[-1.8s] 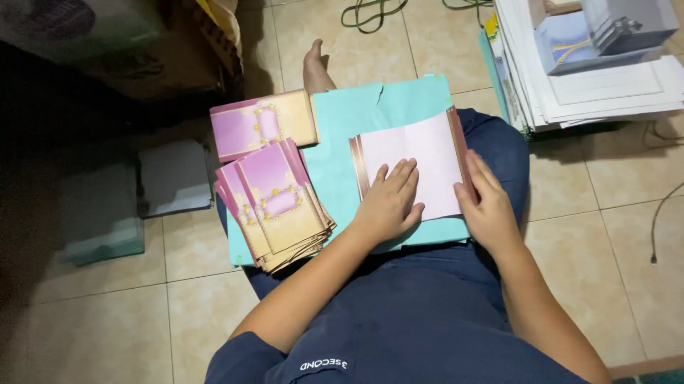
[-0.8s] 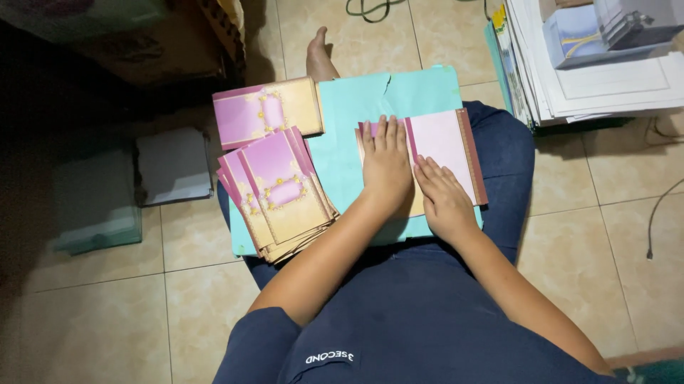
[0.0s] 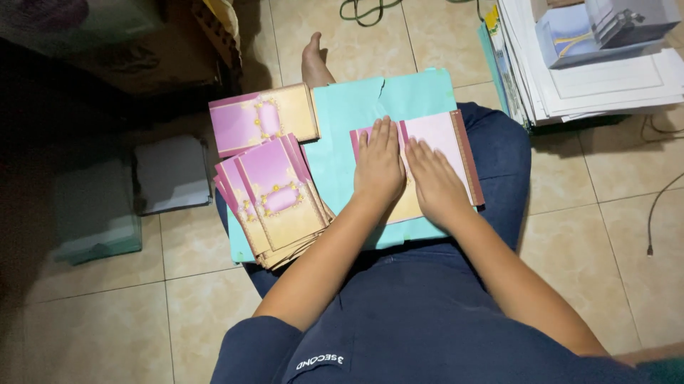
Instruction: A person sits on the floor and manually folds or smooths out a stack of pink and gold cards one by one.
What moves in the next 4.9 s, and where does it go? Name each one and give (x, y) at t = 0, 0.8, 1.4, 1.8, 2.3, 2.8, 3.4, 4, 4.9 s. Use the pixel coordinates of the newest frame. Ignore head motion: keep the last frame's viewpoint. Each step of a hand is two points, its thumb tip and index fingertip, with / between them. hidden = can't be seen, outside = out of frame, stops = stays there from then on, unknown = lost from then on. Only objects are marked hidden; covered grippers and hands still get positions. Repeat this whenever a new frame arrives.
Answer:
pink and gold card: (386, 174) (382, 171) (389, 172) (391, 174) (361, 202) (281, 194) stops
pink and gold card: (436, 137) (436, 137) (436, 137) (436, 137) (436, 137) (436, 137) (426, 158) (392, 169) (393, 169)
left hand: (396, 154)/(394, 123) (407, 155)/(396, 126) (407, 176)/(399, 146) (414, 189)/(415, 158) (360, 235)/(373, 207) (357, 222)/(348, 190) (424, 188)/(419, 156) (412, 158)/(408, 125) (405, 151)/(402, 122)
right hand: (420, 174)/(407, 145) (417, 177)/(410, 149) (416, 158)/(399, 133) (426, 173)/(412, 145) (425, 174)/(410, 149) (457, 169)/(466, 144) (476, 168)/(471, 145) (430, 184)/(413, 160) (418, 143)/(408, 117)

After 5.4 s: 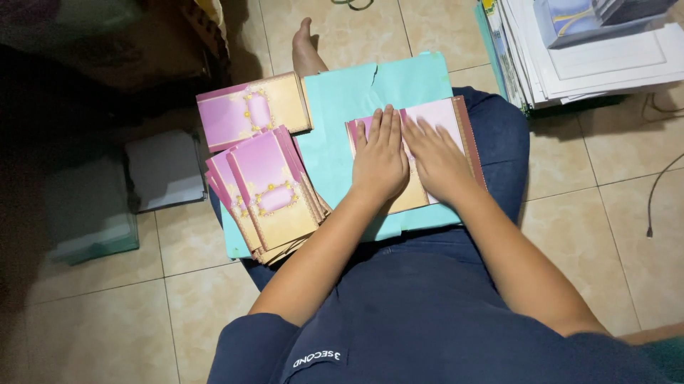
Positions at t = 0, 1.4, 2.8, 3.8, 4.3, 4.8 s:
pink and gold card: (387, 162) (326, 188) (266, 189) stops
pink and gold card: (438, 119) (438, 119) (390, 163) (385, 165) stops
left hand: (400, 145)/(396, 113) (333, 241)/(350, 218) (365, 147)/(364, 122) (400, 145)/(393, 114) (394, 141)/(399, 111) (393, 143)/(390, 111)
right hand: (420, 154)/(402, 125) (462, 134)/(464, 113) (420, 187)/(409, 168) (424, 175)/(412, 145) (426, 187)/(408, 159) (424, 183)/(407, 153)

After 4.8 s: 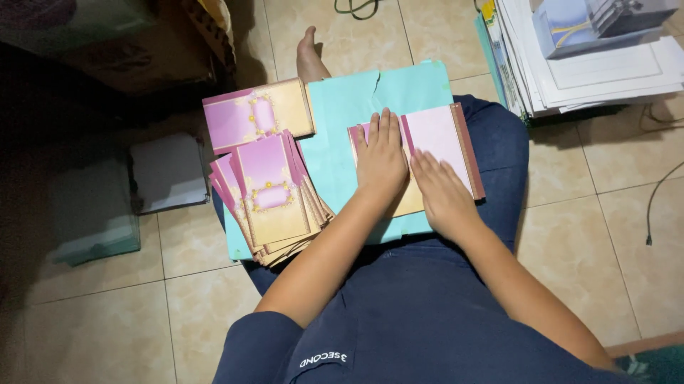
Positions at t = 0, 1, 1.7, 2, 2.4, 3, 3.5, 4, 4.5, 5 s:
pink and gold card: (386, 169) (390, 166) (376, 193) (304, 187) (276, 190) stops
pink and gold card: (433, 137) (433, 137) (433, 137) (433, 137) (433, 137) (412, 163) (388, 169) stops
left hand: (396, 148)/(394, 116) (414, 188)/(411, 152) (389, 238)/(406, 205) (331, 237)/(345, 212) (361, 213)/(362, 184) (403, 178)/(401, 150) (405, 156)/(402, 125) (401, 156)/(399, 124) (402, 148)/(398, 119) (401, 150)/(397, 118)
right hand: (427, 187)/(410, 158) (417, 142)/(406, 114) (433, 182)/(425, 160) (428, 182)/(427, 160) (442, 173)/(481, 143) (467, 176)/(423, 156) (421, 186)/(412, 166) (423, 180)/(412, 151) (417, 168)/(408, 140) (414, 152)/(402, 124)

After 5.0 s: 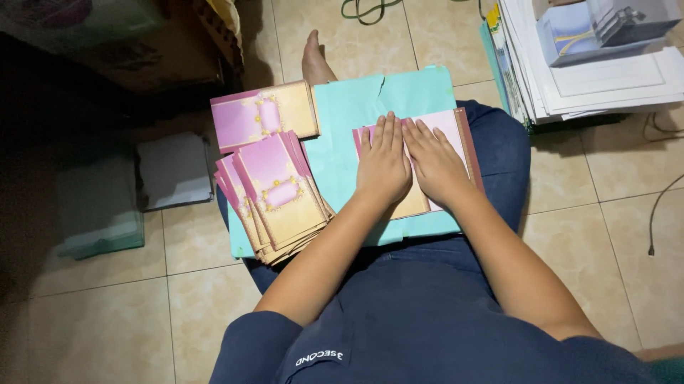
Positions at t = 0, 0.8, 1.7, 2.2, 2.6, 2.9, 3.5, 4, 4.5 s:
pink and gold card: (390, 171) (388, 171) (379, 202) (275, 191) (282, 193) stops
pink and gold card: (442, 128) (442, 128) (442, 128) (442, 128) (442, 128) (417, 162) (386, 172) (393, 173) (393, 169)
left hand: (402, 153)/(398, 121) (402, 148)/(397, 120) (388, 257)/(411, 210) (314, 225)/(321, 199) (416, 185)/(414, 152) (416, 185)/(414, 152) (410, 159)/(407, 129) (405, 161)/(406, 129) (405, 156)/(401, 125)
right hand: (415, 155)/(403, 127) (431, 199)/(419, 169) (431, 183)/(425, 161) (443, 175)/(475, 144) (446, 174)/(480, 151) (463, 166)/(465, 153) (424, 187)/(414, 173) (421, 156)/(409, 127) (417, 155)/(410, 128)

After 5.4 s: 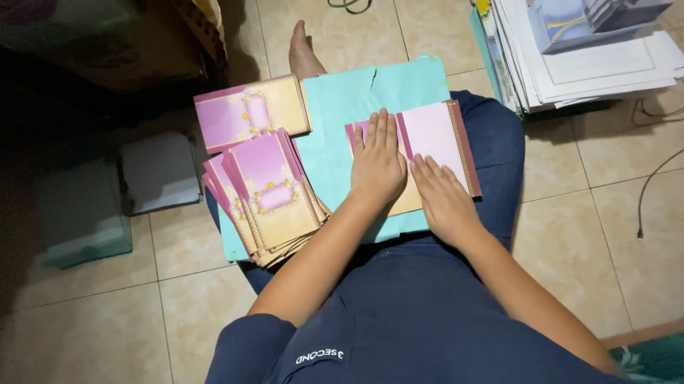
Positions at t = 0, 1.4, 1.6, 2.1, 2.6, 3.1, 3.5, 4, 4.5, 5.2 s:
pink and gold card: (383, 167) (385, 165) (386, 165) (387, 167) (382, 190) (282, 193) (275, 196) stops
pink and gold card: (427, 133) (427, 133) (427, 133) (427, 133) (427, 133) (427, 133) (427, 133) (433, 150) (395, 164) (392, 169)
left hand: (395, 152)/(390, 118) (400, 174)/(397, 139) (399, 174)/(396, 139) (404, 181)/(402, 146) (405, 239)/(404, 196) (304, 228)/(321, 201) (370, 203)/(369, 173) (426, 184)/(420, 148) (386, 157)/(355, 118) (402, 156)/(398, 123)
right hand: (424, 192)/(410, 164) (414, 156)/(398, 129) (411, 150)/(398, 122) (409, 136)/(399, 109) (417, 126)/(402, 104) (418, 128)/(405, 112) (451, 144)/(451, 119) (475, 159)/(472, 136) (424, 177)/(414, 159) (424, 188)/(407, 160)

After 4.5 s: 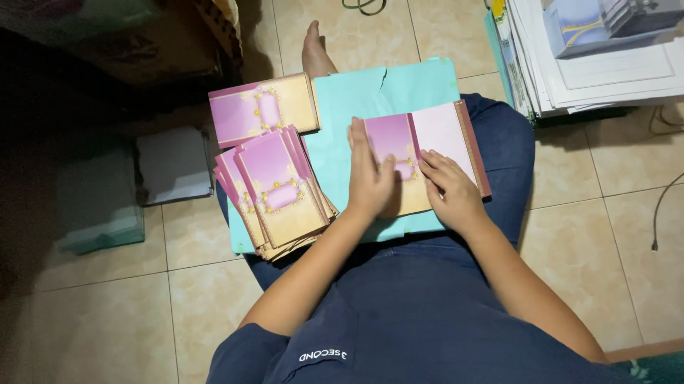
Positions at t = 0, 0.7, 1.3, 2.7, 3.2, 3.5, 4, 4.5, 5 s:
pink and gold card: (393, 165) (390, 171) (390, 171) (393, 171) (393, 169) (395, 178) (278, 184) (260, 199) (260, 199)
pink and gold card: (439, 133) (439, 133) (439, 133) (439, 133) (439, 133) (439, 133) (439, 133) (416, 164) (410, 163)
left hand: (390, 159)/(360, 119) (406, 159)/(404, 126) (403, 160)/(400, 125) (404, 160)/(402, 123) (406, 162)/(405, 127) (420, 233)/(426, 186) (306, 232)/(325, 206) (403, 195)/(410, 166) (413, 182)/(412, 149)
right hand: (428, 180)/(418, 162) (428, 191)/(411, 163) (430, 189)/(416, 161) (415, 147)/(406, 118) (425, 171)/(415, 142) (417, 143)/(408, 116) (446, 173)/(480, 146) (448, 174)/(484, 148) (466, 193)/(419, 160)

